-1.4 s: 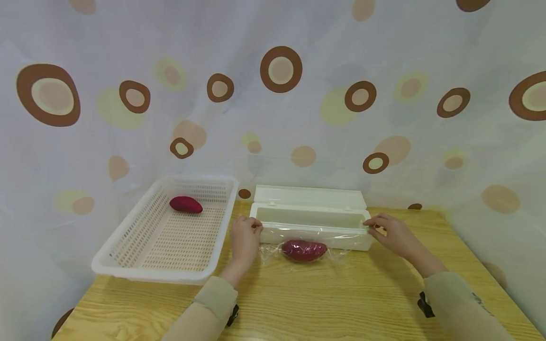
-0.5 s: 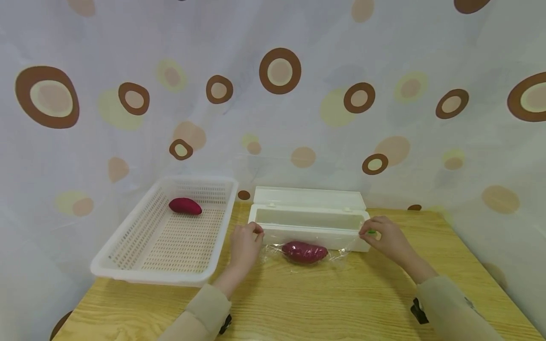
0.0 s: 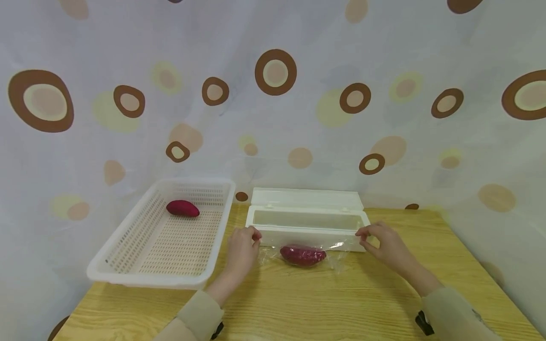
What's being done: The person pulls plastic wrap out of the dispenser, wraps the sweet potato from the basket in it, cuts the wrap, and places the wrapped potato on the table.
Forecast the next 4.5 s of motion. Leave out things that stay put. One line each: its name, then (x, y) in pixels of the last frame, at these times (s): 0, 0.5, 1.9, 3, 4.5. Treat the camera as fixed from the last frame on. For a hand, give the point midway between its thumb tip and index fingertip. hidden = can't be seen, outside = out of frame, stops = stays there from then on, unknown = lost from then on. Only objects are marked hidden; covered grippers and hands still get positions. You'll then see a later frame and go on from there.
purple sweet potato: (303, 255) (303, 255) (300, 263) (302, 267) (304, 269)
clear plastic wrap sheet: (305, 252) (305, 258) (295, 266) (303, 268) (295, 269)
left hand: (268, 238) (268, 248) (267, 263) (300, 259) (270, 262)
right hand: (362, 237) (364, 252) (314, 258) (313, 265) (315, 267)

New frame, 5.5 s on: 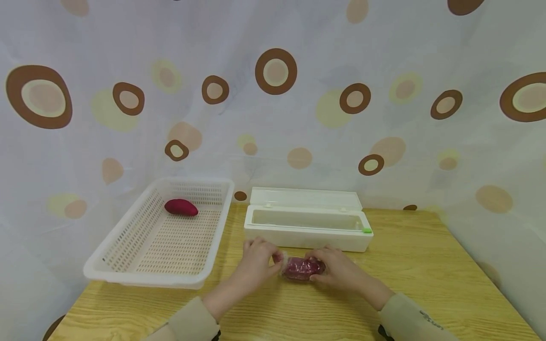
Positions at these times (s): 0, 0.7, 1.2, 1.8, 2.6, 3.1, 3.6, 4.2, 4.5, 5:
clear plastic wrap sheet: (299, 267) (306, 268) (301, 268) (301, 268) (303, 269) (309, 271) (313, 271) (312, 270) (311, 269) (308, 268)
left hand: (290, 261) (305, 265) (294, 254) (300, 260) (305, 263) (301, 263) stops
right hand: (313, 266) (311, 267) (311, 265) (311, 266) (312, 266) (333, 256) (345, 266) (351, 256) (348, 251) (334, 245)

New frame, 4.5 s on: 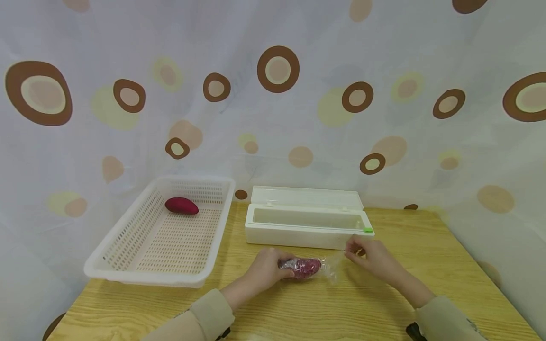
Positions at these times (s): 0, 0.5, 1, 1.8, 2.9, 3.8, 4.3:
clear plastic wrap sheet: (312, 268) (309, 267) (304, 266) (299, 267) stops
right hand: (349, 250) (336, 244) (317, 247) (305, 255) (312, 252) (308, 263) (308, 264)

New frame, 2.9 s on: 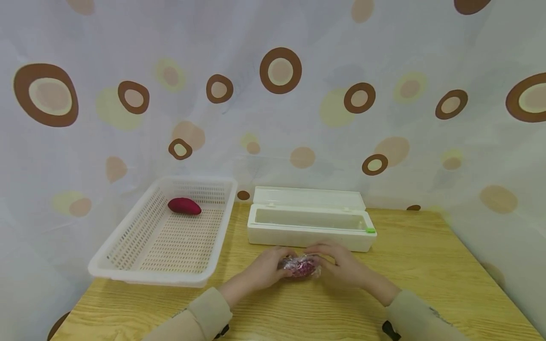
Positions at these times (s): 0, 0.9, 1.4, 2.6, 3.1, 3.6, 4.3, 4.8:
purple sweet potato: (299, 267) (301, 267) (302, 268) (310, 276) (319, 277) (329, 277) (367, 265) (391, 253)
clear plastic wrap sheet: (300, 267) (301, 267) (302, 268) (309, 276) (317, 277) (326, 277) (365, 265) (389, 253)
left hand: (300, 261) (300, 260) (300, 260) (304, 267) (314, 272) (315, 272) (286, 223) (279, 205)
right hand: (314, 252) (310, 263) (310, 265) (321, 266) (321, 271) (329, 273) (366, 261) (389, 250)

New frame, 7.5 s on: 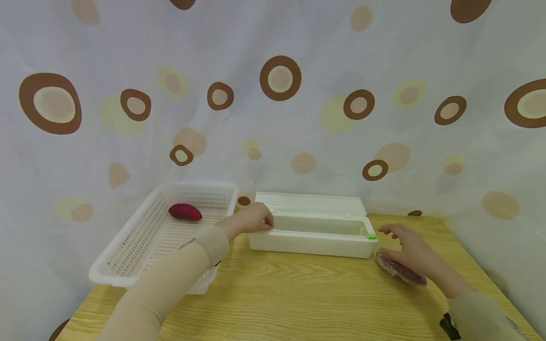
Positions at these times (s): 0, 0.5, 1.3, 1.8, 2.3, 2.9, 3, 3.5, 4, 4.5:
clear plastic wrap sheet: (314, 230) (312, 230) (309, 230) (308, 230) (309, 228) (309, 226) (308, 226) (309, 224) (310, 222) (311, 218)
left hand: (279, 227) (278, 225) (274, 224) (272, 223) (271, 222) (271, 218) (271, 217) (268, 215) (268, 209) (269, 204)
right hand: (380, 237) (354, 230) (353, 234) (353, 233) (356, 232) (357, 228) (357, 227) (359, 225) (361, 221) (363, 216)

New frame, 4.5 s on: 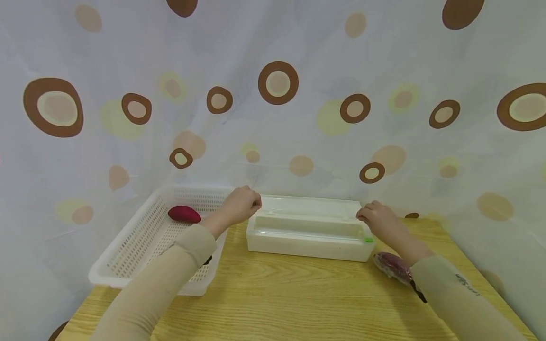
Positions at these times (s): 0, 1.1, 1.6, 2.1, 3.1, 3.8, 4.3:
clear plastic wrap sheet: (309, 220) (310, 215) (310, 213) (310, 212) (310, 208) (310, 205) (311, 202)
left hand: (267, 206) (266, 196) (265, 192) (265, 189) (264, 180) (263, 175) (262, 170)
right hand: (360, 218) (365, 209) (366, 205) (368, 202) (370, 195) (373, 190) (375, 185)

